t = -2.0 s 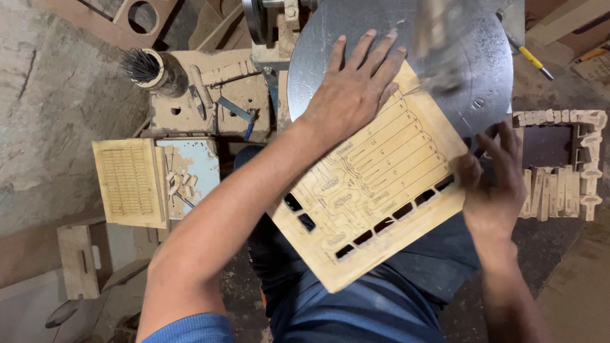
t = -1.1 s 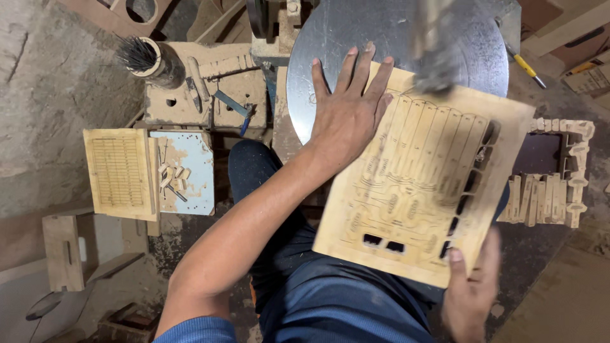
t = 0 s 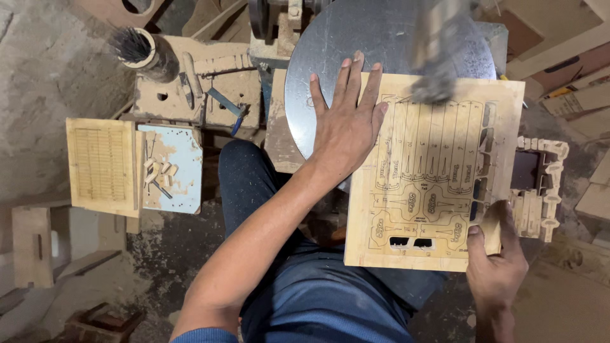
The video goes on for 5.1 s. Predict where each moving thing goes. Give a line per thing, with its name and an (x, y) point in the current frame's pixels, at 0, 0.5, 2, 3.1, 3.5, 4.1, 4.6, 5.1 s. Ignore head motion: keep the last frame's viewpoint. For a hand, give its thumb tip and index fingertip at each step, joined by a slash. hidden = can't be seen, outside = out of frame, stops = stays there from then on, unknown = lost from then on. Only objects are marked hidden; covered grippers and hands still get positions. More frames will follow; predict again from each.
wooden board with printed cutting pattern: (434, 173) (432, 173) (434, 165) (437, 156) (434, 154) (433, 152) (433, 148) (433, 145)
left hand: (383, 106)/(373, 67) (382, 103)/(373, 65) (382, 94)/(373, 56) (382, 84)/(372, 46) (382, 81)/(373, 42) (382, 75)/(374, 35) (383, 72)/(375, 34) (384, 68)/(377, 30)
right hand: (475, 228)/(505, 203) (474, 227)/(508, 205) (480, 215)/(517, 193) (480, 209)/(516, 184) (477, 213)/(515, 186) (478, 208)/(516, 181) stops

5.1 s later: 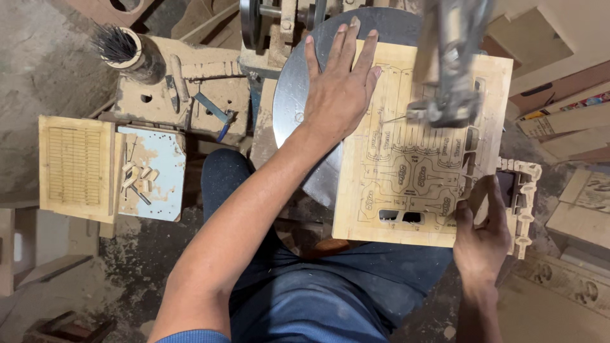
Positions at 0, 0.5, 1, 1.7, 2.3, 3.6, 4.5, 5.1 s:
wooden board with printed cutting pattern: (422, 147) (422, 143) (424, 138) (420, 135) (425, 129) (424, 123) (430, 102) (407, 82)
left hand: (377, 69)/(372, 32) (377, 65)/(371, 28) (378, 60)/(371, 23) (378, 54)/(372, 17) (381, 50)/(375, 7) (388, 46)/outside (377, 55)/(367, 13) (365, 114)/(369, 71)
right hand: (464, 207)/(499, 180) (466, 203)/(498, 176) (467, 199)/(500, 171) (463, 197)/(495, 169) (469, 192)/(501, 163) (467, 184)/(499, 156) (377, 206)/(403, 172) (435, 183)/(459, 158)

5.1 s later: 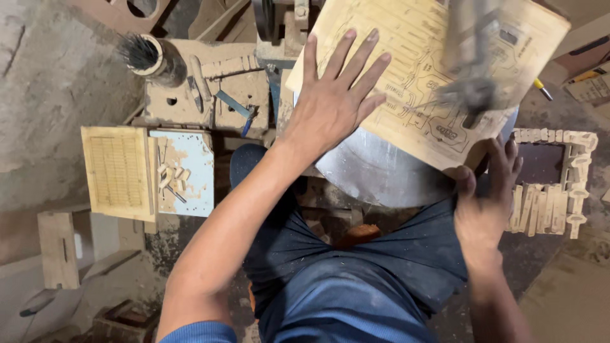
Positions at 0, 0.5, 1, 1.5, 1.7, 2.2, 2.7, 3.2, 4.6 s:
wooden board with printed cutting pattern: (429, 62) (406, 50) (384, 48) (379, 52) (376, 53) (369, 61) (367, 83) (348, 98) (343, 101)
left hand: (383, 100)/(386, 54) (381, 130)/(363, 67) (369, 151)/(375, 98) (366, 151)/(373, 98) (369, 151)/(371, 98) (376, 162)/(369, 111) (279, 82)/(256, 46) (289, 132)/(276, 108) (283, 139)/(291, 126)
right hand: (464, 170)/(491, 141) (468, 138)/(496, 112) (476, 116)/(502, 85) (470, 118)/(496, 88) (471, 111)/(495, 87) (393, 138)/(445, 98) (408, 136)/(440, 92) (420, 132)/(432, 113) (417, 119)/(421, 117)

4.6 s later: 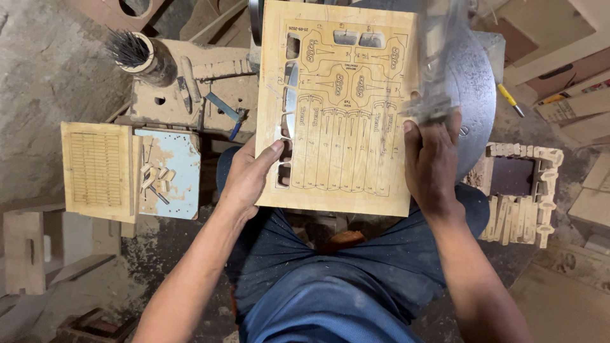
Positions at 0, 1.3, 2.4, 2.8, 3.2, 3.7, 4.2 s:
wooden board with printed cutting pattern: (339, 108) (343, 111) (343, 96) (343, 91) (346, 89) (342, 85) (342, 83)
left hand: (280, 144)/(287, 131) (286, 149)/(281, 130) (279, 130)/(287, 122) (279, 128)/(285, 119) (281, 123)/(286, 113) (279, 119)/(285, 110) (278, 118)/(283, 110)
right hand: (410, 127)/(413, 125) (414, 122)/(417, 96) (415, 105)/(417, 108) (414, 103)/(419, 86) (412, 100)/(417, 73) (413, 96)/(428, 62) (447, 73)/(437, 62)

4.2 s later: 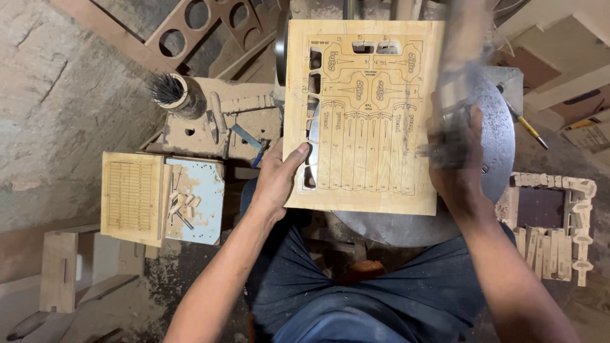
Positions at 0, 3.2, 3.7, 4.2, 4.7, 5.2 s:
wooden board with printed cutting pattern: (364, 116) hidden (346, 88) (386, 125) (442, 109) (401, 108)
long narrow wooden strip: hidden hidden hidden (232, 213) (221, 199) (221, 218)
left hand: (305, 146)/(309, 139) (311, 124)/(293, 108) (368, 164)/(363, 156) (237, 213)/(230, 204) (229, 206)/(217, 200) (421, 232)/(409, 195)
right hand: (463, 109)/(453, 98) (279, 97)/(276, 104) (355, 183)/(325, 189) (349, 201)/(333, 200) (468, 206)/(447, 199) (551, 190)/(536, 180)

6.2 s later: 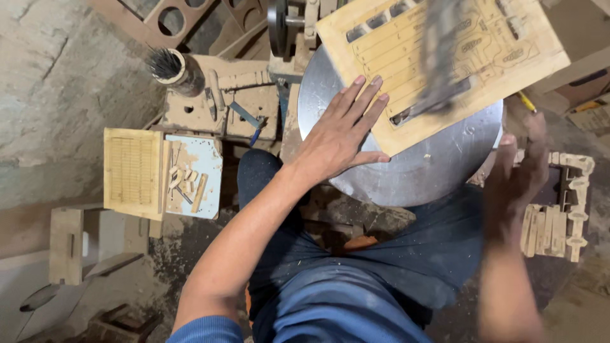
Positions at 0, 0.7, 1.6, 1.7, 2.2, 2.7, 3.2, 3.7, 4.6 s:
wooden board with printed cutting pattern: (438, 50) (434, 50) (415, 40) (398, 41) (349, 54) (354, 53) (355, 51) (353, 48) (329, 93)
left hand: (388, 164)/(383, 95) (388, 153)/(383, 85) (400, 152)/(373, 86) (387, 135)/(358, 74) (299, 74)/(304, 68) (301, 68)/(306, 65) (301, 67)/(307, 63) (301, 65)/(307, 62) (260, 30)/outside
right hand: (487, 139)/(502, 117) (405, 137)/(449, 100) (403, 131)/(442, 97) (406, 133)/(436, 98) (415, 134)/(422, 122) (415, 131)/(427, 108) (415, 131)/(426, 108) (416, 126)/(424, 102) (417, 121)/(419, 91)

